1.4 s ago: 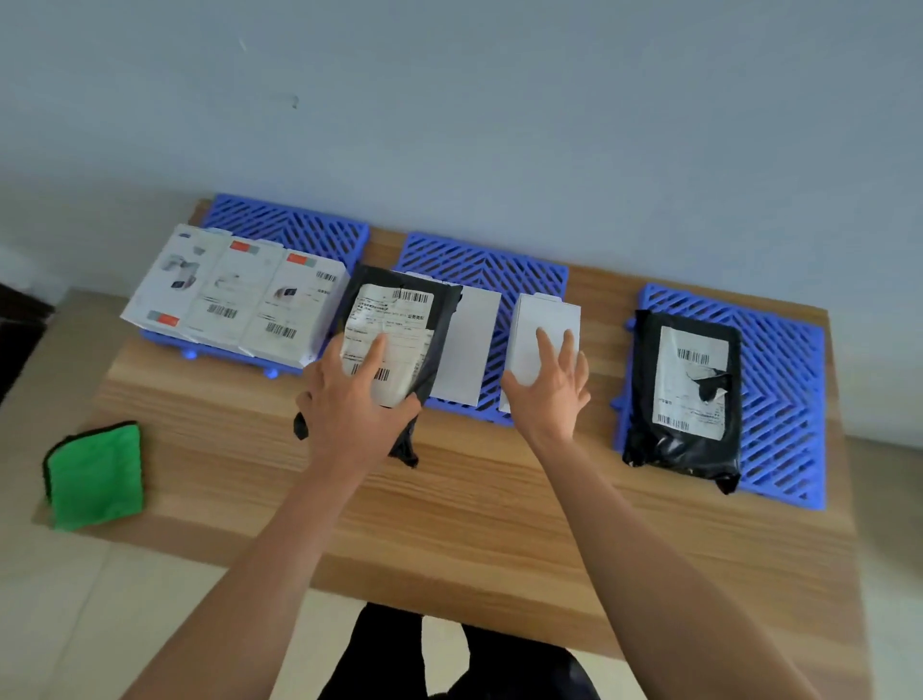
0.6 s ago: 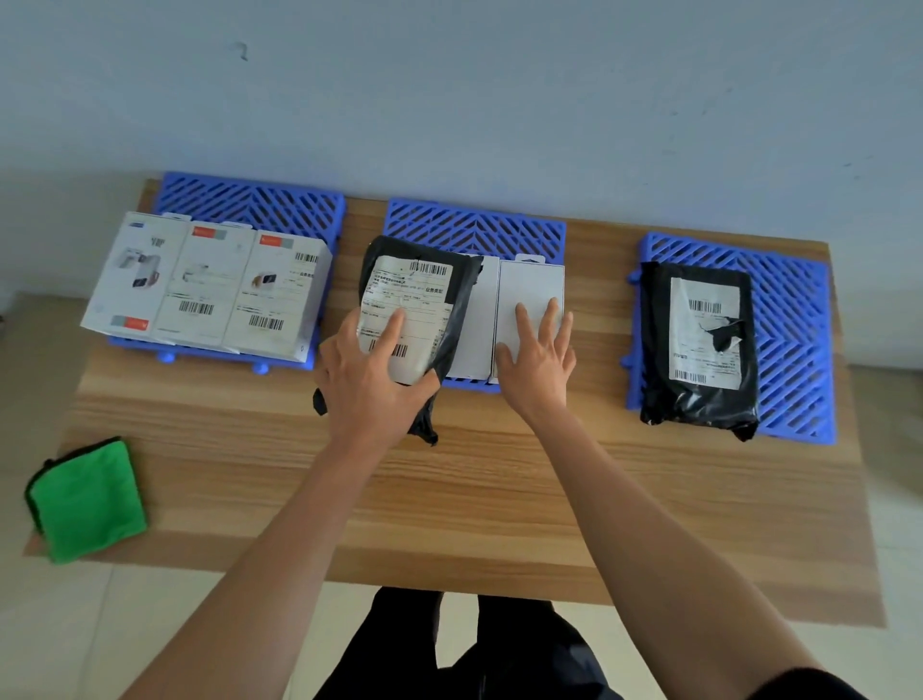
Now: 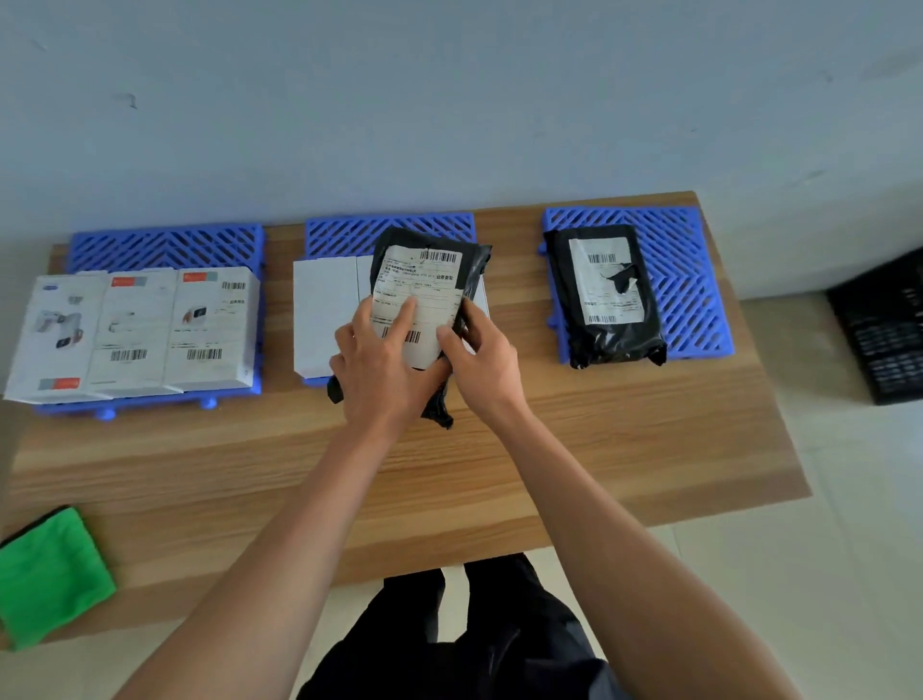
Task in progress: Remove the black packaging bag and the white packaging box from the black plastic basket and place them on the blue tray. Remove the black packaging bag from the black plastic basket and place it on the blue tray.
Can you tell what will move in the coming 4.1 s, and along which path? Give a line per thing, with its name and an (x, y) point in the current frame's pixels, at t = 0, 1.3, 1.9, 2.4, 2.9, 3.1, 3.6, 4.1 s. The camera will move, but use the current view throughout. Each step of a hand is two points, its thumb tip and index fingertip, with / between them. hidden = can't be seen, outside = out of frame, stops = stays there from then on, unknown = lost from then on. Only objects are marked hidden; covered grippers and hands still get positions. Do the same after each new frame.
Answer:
black bag with white label: (421, 303) (676, 292) (664, 293) (662, 293) (673, 291) (686, 287) (682, 276) (682, 276)
left hand: (451, 351)/(406, 302) (682, 308)/(666, 269) (656, 314)/(641, 282) (650, 324)/(635, 285) (657, 323)/(644, 297) (674, 322)/(663, 298) (867, 342)/(845, 339) outside
right hand: (444, 328)/(446, 299) (731, 305)/(724, 271) (719, 303)/(718, 267) (705, 306)/(715, 270) (726, 312)/(730, 283) (754, 315)/(742, 296) outside outside

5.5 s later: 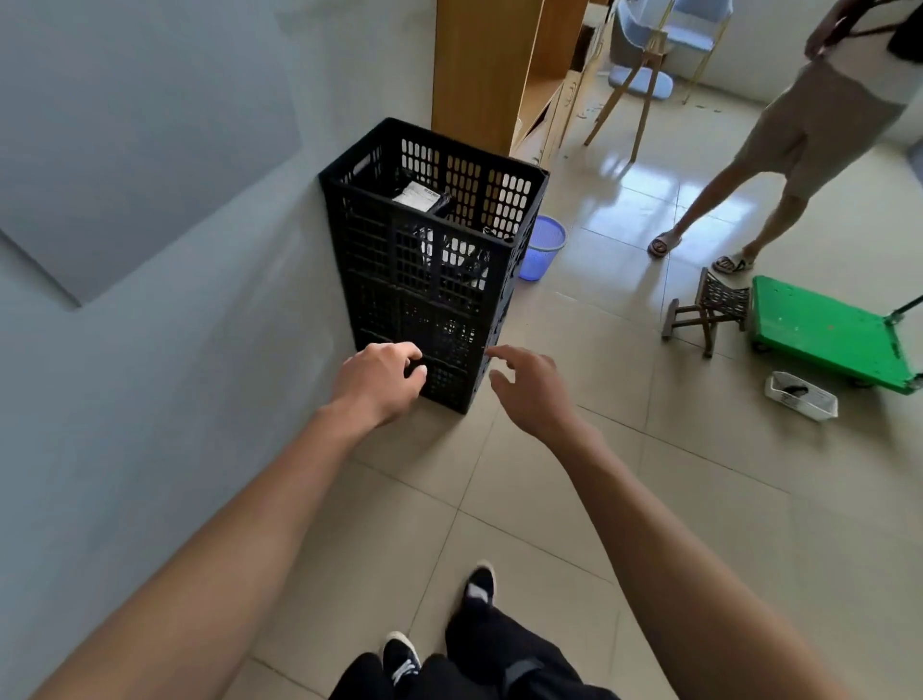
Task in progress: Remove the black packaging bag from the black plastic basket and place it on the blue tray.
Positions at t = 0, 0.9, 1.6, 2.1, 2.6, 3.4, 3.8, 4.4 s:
black bag with white label: (421, 199) (421, 199) (421, 199) (416, 195) (425, 200) (470, 206) stops
left hand: (423, 366)/(420, 353) (392, 163)/(391, 160) (399, 184)/(397, 184) (387, 197)/(392, 199) (380, 191)/(383, 191) (424, 212)/(420, 205) (432, 238)/(432, 211) (421, 218)/(429, 184)
right hand: (496, 374)/(487, 353) (442, 186)/(442, 170) (432, 217)/(439, 198) (403, 208)/(430, 201) (397, 211)/(440, 201) (445, 215)/(476, 208) (453, 223)/(485, 214) (452, 217)/(478, 207)

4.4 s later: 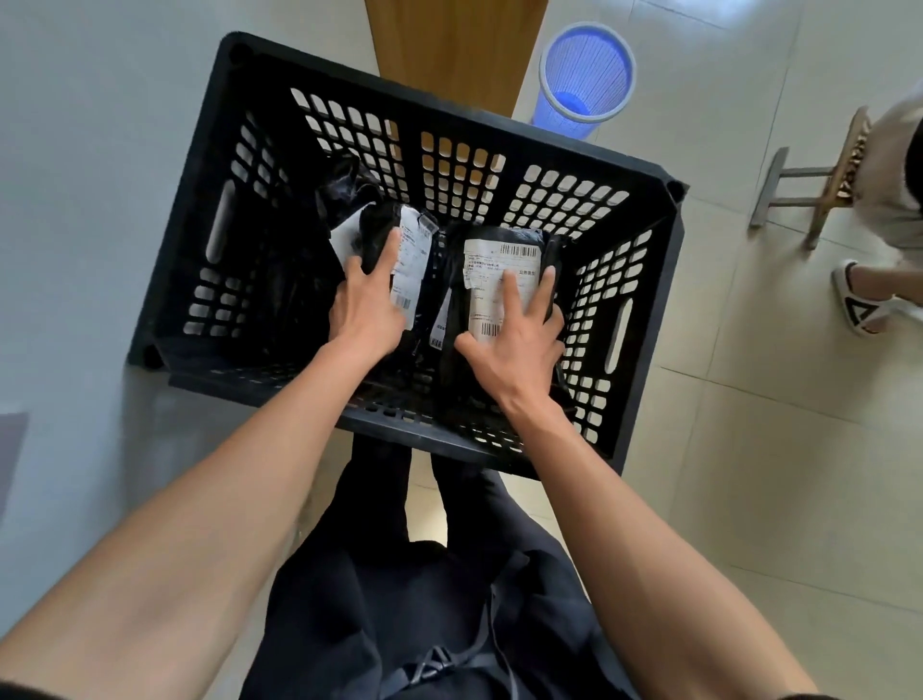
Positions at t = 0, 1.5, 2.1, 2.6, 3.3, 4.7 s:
black bag with white label: (502, 299) (218, 667) outside outside outside outside
narrow black bag with white label: (399, 270) outside outside outside outside outside
left hand: (391, 309)/(390, 226) outside outside outside outside outside
right hand: (458, 336)/(507, 274) outside outside outside outside outside

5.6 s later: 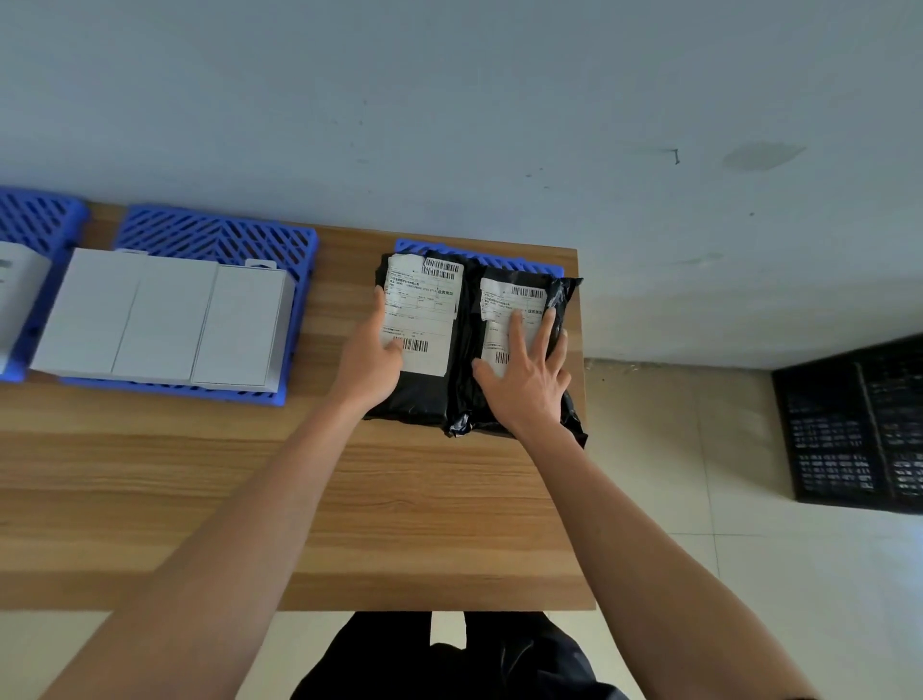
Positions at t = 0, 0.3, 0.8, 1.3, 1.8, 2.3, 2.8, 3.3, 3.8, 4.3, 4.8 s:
left hand: (398, 337)/(378, 282) (423, 360)/(420, 316) (437, 377)/(441, 342) (462, 390)/(458, 355) (655, 440)/(653, 424) outside outside outside outside outside outside
right hand: (477, 362)/(519, 314) (492, 359)/(519, 320) (493, 379)/(510, 341) (520, 404)/(528, 369) (728, 481)/(726, 450) outside outside outside outside outside outside

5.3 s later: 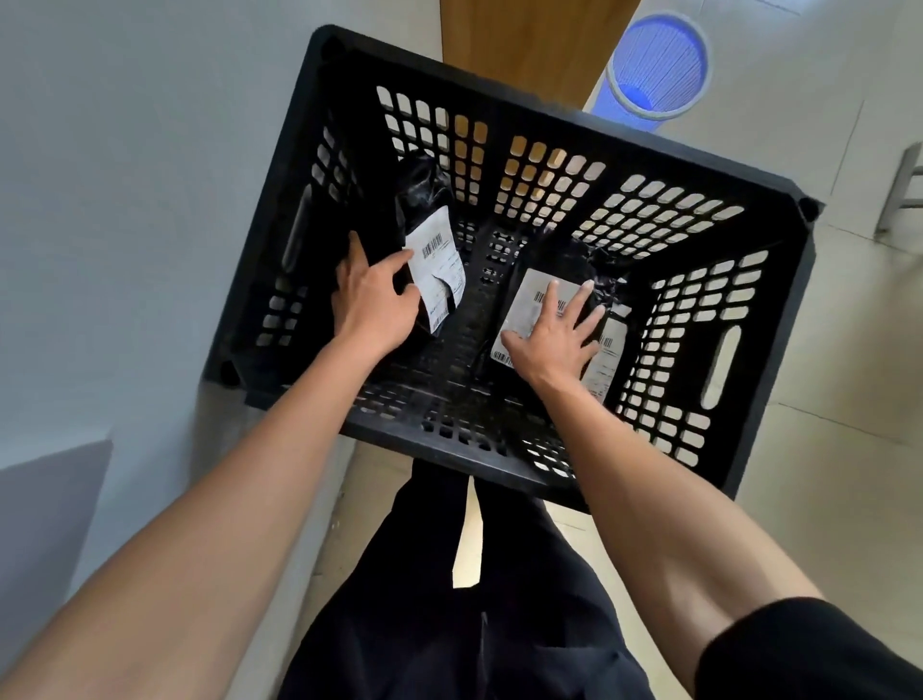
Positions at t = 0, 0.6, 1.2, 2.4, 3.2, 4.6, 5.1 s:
black bag with torn label: (427, 257) (427, 251) (433, 241) (454, 244) (388, 433) outside outside
crinkled black bag with white label: (548, 318) (545, 308) (547, 306) (577, 306) (609, 385) outside outside
left hand: (411, 285)/(407, 249) (421, 280)/(423, 242) (442, 284)/(440, 238) (444, 293)/(438, 197) (400, 489)/(308, 404) outside outside
right hand: (506, 331)/(555, 286) (488, 325)/(553, 278) (491, 328)/(553, 272) (515, 340)/(557, 273) (543, 471)/(560, 358) outside outside

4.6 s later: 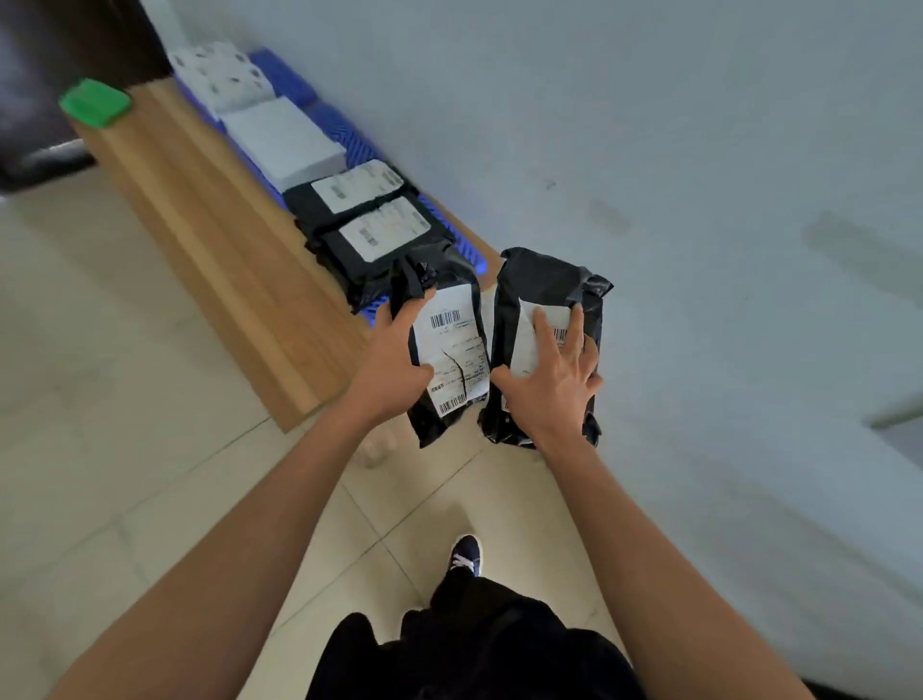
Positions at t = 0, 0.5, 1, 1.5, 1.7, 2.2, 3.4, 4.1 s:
black bag with torn label: (443, 343) (279, 293) (174, 240) (245, 186) (267, 170) (318, 152) (324, 148) (319, 144)
crinkled black bag with white label: (547, 346) (382, 274) (279, 236) (338, 217) (352, 205) (370, 198) (363, 198) (360, 200)
left hand: (421, 367)/(433, 292) (273, 328)/(256, 257) (182, 275)/(169, 205) (247, 220)/(249, 159) (266, 201)/(272, 145) (321, 185)/(347, 142) (337, 179)/(372, 147) (343, 200)/(365, 189)
right hand: (500, 375)/(535, 315) (355, 312)/(373, 251) (254, 268)/(293, 215) (313, 242)/(357, 205) (326, 227)/(371, 193) (349, 217)/(394, 195) (350, 212)/(396, 205) (355, 211)/(390, 210)

